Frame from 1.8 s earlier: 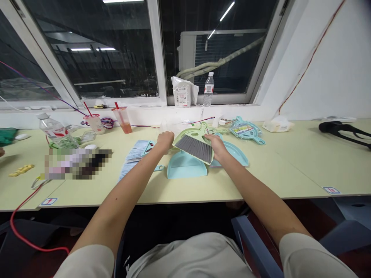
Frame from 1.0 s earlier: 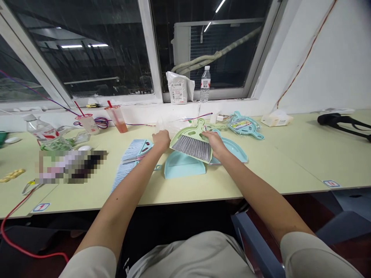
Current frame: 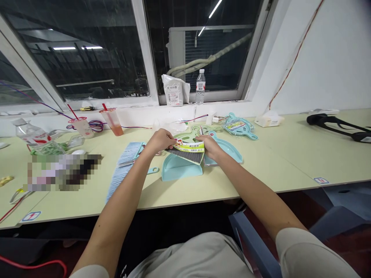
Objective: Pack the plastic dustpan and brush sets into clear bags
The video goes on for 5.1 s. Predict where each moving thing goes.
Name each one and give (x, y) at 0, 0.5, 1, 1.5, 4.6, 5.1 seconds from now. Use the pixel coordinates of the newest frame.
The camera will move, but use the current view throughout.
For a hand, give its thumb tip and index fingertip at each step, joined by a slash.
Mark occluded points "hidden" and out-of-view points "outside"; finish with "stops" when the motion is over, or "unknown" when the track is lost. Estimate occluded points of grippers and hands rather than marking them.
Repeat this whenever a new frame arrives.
green dustpan and brush set: (188, 148) (187, 148) (186, 148) (182, 140) hidden hidden
yellow-green label card: (189, 145) (188, 149) (186, 149) (182, 139) hidden hidden
left hand: (175, 144)/(175, 145) (174, 145)/(173, 147) (174, 144)/(169, 144) (169, 136)/(172, 137) unknown
right hand: (193, 138)/(196, 137) (191, 142)/(193, 141) (190, 142)/(193, 141) (190, 136)/(192, 134) (199, 136)/(200, 130) (200, 139)/(199, 130)

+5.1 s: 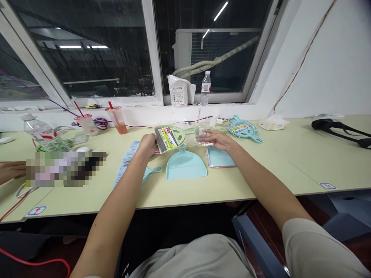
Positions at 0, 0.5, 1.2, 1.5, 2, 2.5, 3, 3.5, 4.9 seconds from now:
green dustpan and brush set: hidden (181, 138) (184, 137) (185, 137) (188, 125) (178, 139) (187, 149) (187, 147) (189, 154)
yellow-green label card: hidden (177, 137) (179, 137) (179, 138) (183, 124) (174, 135) (186, 143) (186, 141) (180, 147)
clear plastic bag: (191, 134) (187, 137) (187, 137) (186, 137) (184, 124) (180, 138) (187, 150) (187, 149) (187, 155)
right hand: (205, 140)/(204, 131) (201, 136)/(198, 134) (202, 130)/(199, 133) (203, 130)/(206, 134) (206, 131)/(207, 131) (201, 127)/(203, 135) (199, 137)/(200, 131) (198, 133)/(205, 136) (184, 141)/(176, 145)

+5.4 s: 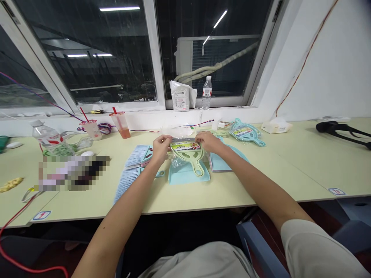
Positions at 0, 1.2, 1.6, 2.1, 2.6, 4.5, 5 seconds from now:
green dustpan and brush set: (188, 154) (184, 136) (190, 132) (193, 133) (194, 133) (207, 134) (207, 134)
yellow-green label card: (185, 147) (182, 135) (186, 132) (189, 133) (189, 134) (205, 134) (205, 134)
clear plastic bag: (188, 154) (184, 136) (189, 132) (191, 133) (192, 133) (207, 134) (207, 134)
light blue hand brush: (130, 181) (130, 181) (130, 181) (130, 181) (130, 181) (130, 181) (139, 184)
left hand: (172, 139)/(172, 138) (166, 133)/(166, 137) (175, 141)/(178, 141) (181, 144)/(184, 143) (182, 145)/(184, 140) (174, 145)/(179, 145) (156, 179)/(158, 175)
right hand: (202, 143)/(196, 145) (195, 141)/(196, 139) (203, 135)/(202, 132) (206, 134)/(205, 131) (208, 132)/(206, 129) (217, 126)/(216, 121) (195, 160)/(191, 156)

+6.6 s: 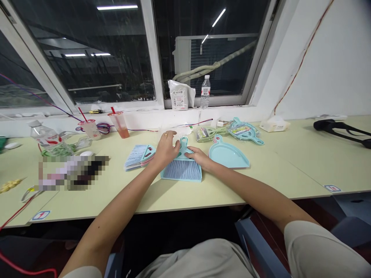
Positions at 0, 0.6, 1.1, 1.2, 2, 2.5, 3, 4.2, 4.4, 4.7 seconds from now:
light blue dustpan: (182, 167) (183, 173) (183, 179) (183, 179) stops
light blue hand brush: (182, 164) (183, 171) (181, 177) (181, 177) stops
yellow-green label card: (179, 149) (179, 149) (179, 149) (179, 149) (179, 149) (182, 149) (180, 148) (182, 145) (183, 139) (184, 142)
left hand: (178, 142)/(177, 135) (182, 155)/(178, 159) (164, 148)/(167, 145) (162, 151)/(165, 146) (166, 151)/(162, 148) (172, 152)/(175, 151) (171, 156)/(172, 156) (170, 151)/(173, 149) (171, 145)/(174, 142) (170, 136)/(165, 130)
right hand: (183, 154)/(182, 152) (182, 157)/(187, 160) (182, 164)/(184, 166) (182, 164)/(184, 165) (182, 162)/(182, 160) (196, 151)/(188, 148) (196, 154)/(193, 155) (191, 141)/(191, 139) (193, 135)/(192, 135) (193, 136)/(196, 135)

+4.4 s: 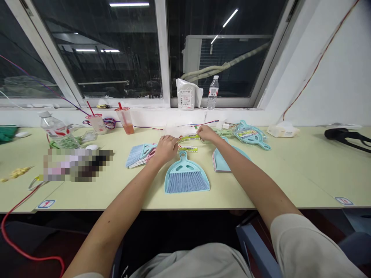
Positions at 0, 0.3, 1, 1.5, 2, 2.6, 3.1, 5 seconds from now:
light blue hand brush: (141, 152) (141, 152) (141, 152) (141, 152) (146, 157) (150, 161) (142, 193) (150, 184)
yellow-green label card: (189, 138) (190, 142) (185, 177) stops
left hand: (176, 144)/(179, 141) (176, 135)/(171, 128) (180, 176)/(178, 173) (182, 177)/(178, 171) (150, 148)/(153, 147) (161, 139)/(162, 138) (160, 168)/(163, 162) (171, 128)/(168, 128)
right hand: (199, 135)/(197, 135) (199, 136)/(202, 135) (201, 171)/(198, 170) (197, 178)/(198, 176) (192, 159)/(197, 162) (195, 157)/(198, 161) (195, 158)/(198, 161) (193, 124)/(191, 121)

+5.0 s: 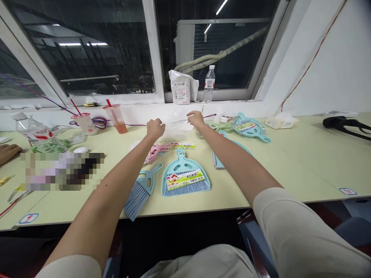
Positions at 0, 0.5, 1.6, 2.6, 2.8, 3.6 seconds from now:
light blue dustpan: (185, 176) (185, 176) (185, 175) (171, 174) (173, 175) (169, 168)
light blue hand brush: (184, 173) (184, 173) (185, 172) (171, 172) (174, 173) (169, 166)
yellow-green label card: (185, 178) (185, 178) (185, 178) (167, 173) (170, 174) (165, 166)
clear plastic bag: (177, 128) (192, 115) (200, 137) (203, 147) (203, 149) (204, 156)
left hand: (166, 125)/(163, 125) (178, 118)/(176, 120) (172, 164)/(173, 166) (171, 158)/(171, 159) (174, 158)/(174, 160) (174, 153)/(173, 154)
right hand: (189, 120)/(187, 116) (208, 121)/(213, 111) (213, 134)/(209, 127) (214, 138)/(209, 133) (212, 139)/(207, 134) (201, 149)/(193, 138)

